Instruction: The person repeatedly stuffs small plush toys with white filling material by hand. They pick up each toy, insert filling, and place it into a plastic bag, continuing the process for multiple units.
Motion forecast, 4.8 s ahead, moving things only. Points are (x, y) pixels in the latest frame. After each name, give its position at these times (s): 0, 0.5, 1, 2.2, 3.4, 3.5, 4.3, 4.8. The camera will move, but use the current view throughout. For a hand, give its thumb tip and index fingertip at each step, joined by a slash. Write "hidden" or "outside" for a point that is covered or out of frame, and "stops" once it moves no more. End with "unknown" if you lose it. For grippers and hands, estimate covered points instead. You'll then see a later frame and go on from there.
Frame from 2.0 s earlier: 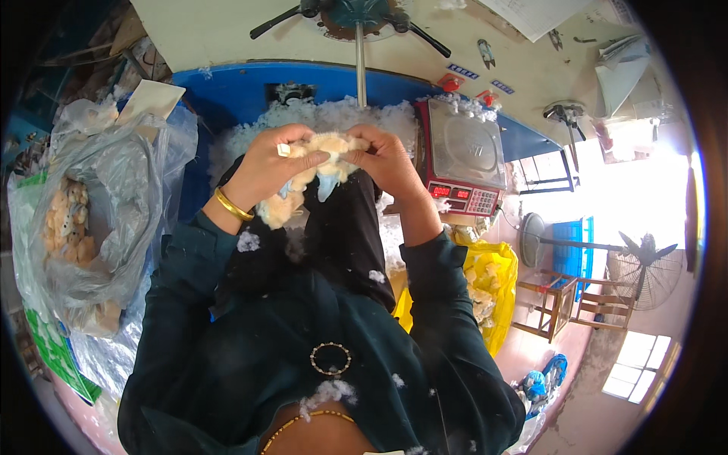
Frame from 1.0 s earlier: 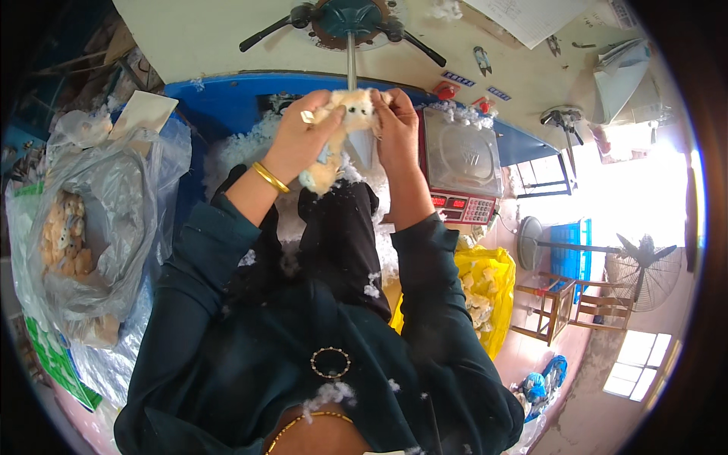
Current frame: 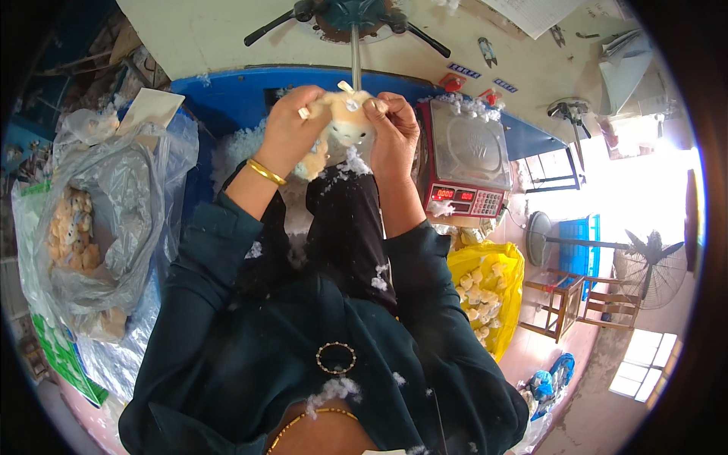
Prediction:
cream plush toy with blue tail: (350, 117) (411, 207) hidden hidden hidden hidden hidden hidden
cream plush toy with blue tail: (312, 163) (307, 191) (338, 183) (350, 87) (351, 117) (340, 116) (368, 121) (444, 265)
cream plush toy with blue tail: hidden (312, 138) (313, 141) hidden (327, 136) (329, 138) (344, 150) (318, 159)
left hand: (325, 112)/(324, 102) (326, 124)/(324, 129) (315, 125)/(315, 134) (341, 77)/(344, 77) (331, 103)/(324, 107) (325, 101)/(319, 103) (344, 119)/(331, 123) (326, 122)/(339, 134)
right hand: (366, 106)/(379, 112) (416, 201)/(424, 195) (337, 194)/(349, 178) (358, 61)/(362, 71) (368, 92)/(377, 99) (360, 96)/(370, 101) (382, 89)/(389, 93) (428, 235)/(427, 224)

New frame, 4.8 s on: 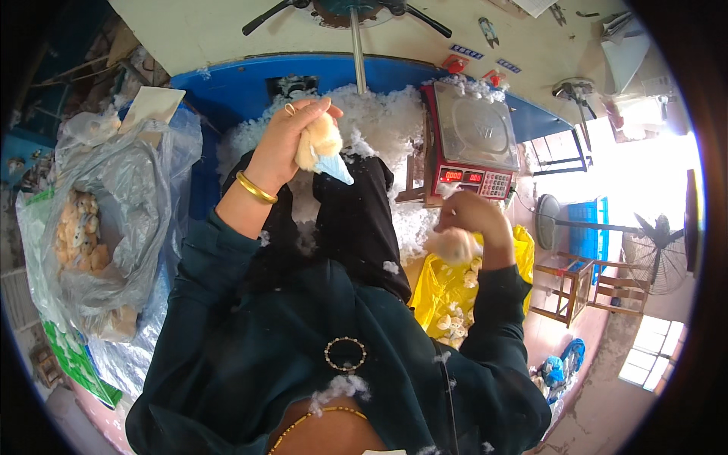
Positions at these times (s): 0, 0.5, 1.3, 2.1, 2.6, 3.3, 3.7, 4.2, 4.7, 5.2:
cream plush toy with blue tail: (320, 142) (352, 123) (354, 110) (351, 53) (358, 94) (352, 101) (378, 104) (461, 160) hidden hidden
left hand: (326, 105)/(339, 116) (316, 115)/(308, 112) (336, 88)/(340, 93) (337, 40)/(333, 49) (341, 72)/(336, 82) (332, 83)/(331, 85) (351, 94)/(345, 100) (131, 152)/(130, 150) (105, 227)/(96, 219) (101, 242)/(96, 237)
right hand: (436, 215)/(434, 204) (355, 145)/(366, 133) (364, 89)/(366, 98) (358, 32)/(359, 41) (374, 68)/(380, 73) (369, 78)/(376, 79) (398, 91)/(398, 85) (468, 176)/(475, 175) (465, 213)/(467, 213) (418, 169)/(417, 163)

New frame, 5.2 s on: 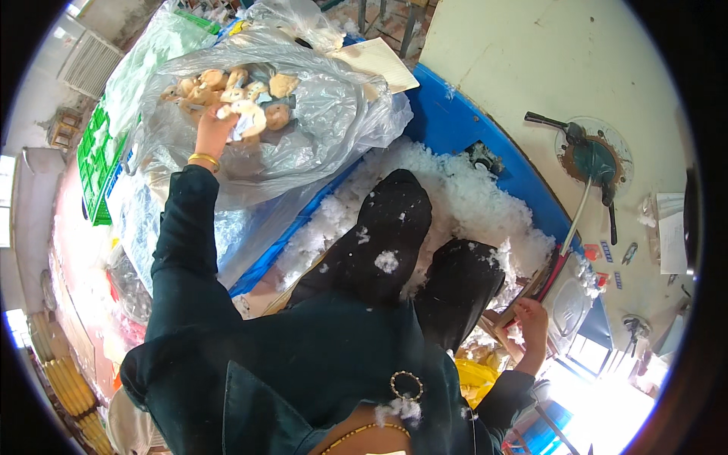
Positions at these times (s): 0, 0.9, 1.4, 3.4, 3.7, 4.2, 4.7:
cream plush toy with blue tail: (243, 114) (501, 256) (520, 267) (543, 252) (539, 256) hidden hidden
cream plush toy with blue tail: hidden (479, 261) (515, 237) (531, 229) (527, 228) (524, 272) (524, 261)
left hand: (237, 117)/(234, 107) (487, 258)/(505, 248) (525, 256)/(524, 250) (538, 230)/(542, 228) (536, 235)/(537, 231) (536, 259)/(544, 262) (525, 272)/(527, 252)
right hand: (517, 307)/(518, 301) (516, 251)/(502, 250) (542, 260)/(535, 261) (563, 248)/(563, 252) (558, 257)/(560, 261) (516, 310)/(512, 301) (547, 274)/(535, 268)

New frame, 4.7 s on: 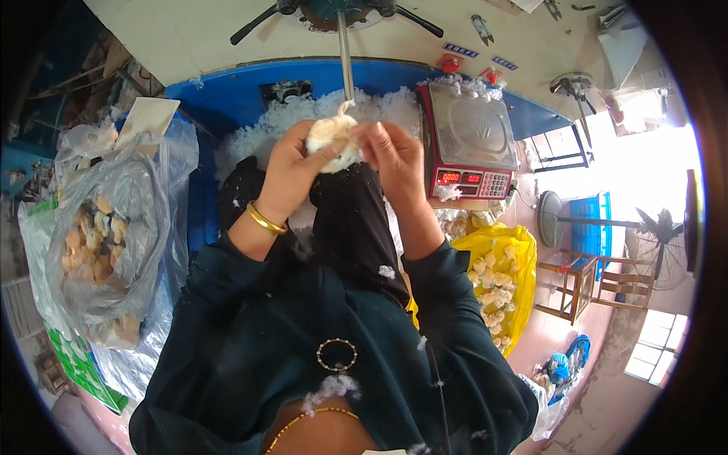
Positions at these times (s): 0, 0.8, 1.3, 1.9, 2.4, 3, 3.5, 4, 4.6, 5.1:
cream plush toy with blue tail: (334, 142) (344, 56) (352, 104) (365, 102) (362, 109) (417, 155) hidden hidden hidden hidden
cream plush toy with blue tail: hidden hidden hidden hidden hidden hidden hidden (106, 195) (307, 171) (345, 91)
left hand: (344, 150)/(335, 131) (334, 39)/(334, 58) (336, 80)/(331, 95) (342, 87)/(335, 105) (338, 96)/(335, 99) (253, 123)/(258, 116) (129, 207)/(117, 191) (111, 211)/(106, 203) (290, 159)/(298, 150) (332, 74)/(332, 71)
right hand: (365, 130)/(357, 135) (351, 28)/(359, 45) (365, 77)/(367, 83) (376, 65)/(377, 74) (380, 80)/(383, 81) (436, 146)/(441, 147) (471, 210)/(474, 208) (335, 172)/(329, 161) (316, 175)/(319, 150) (364, 67)/(359, 75)

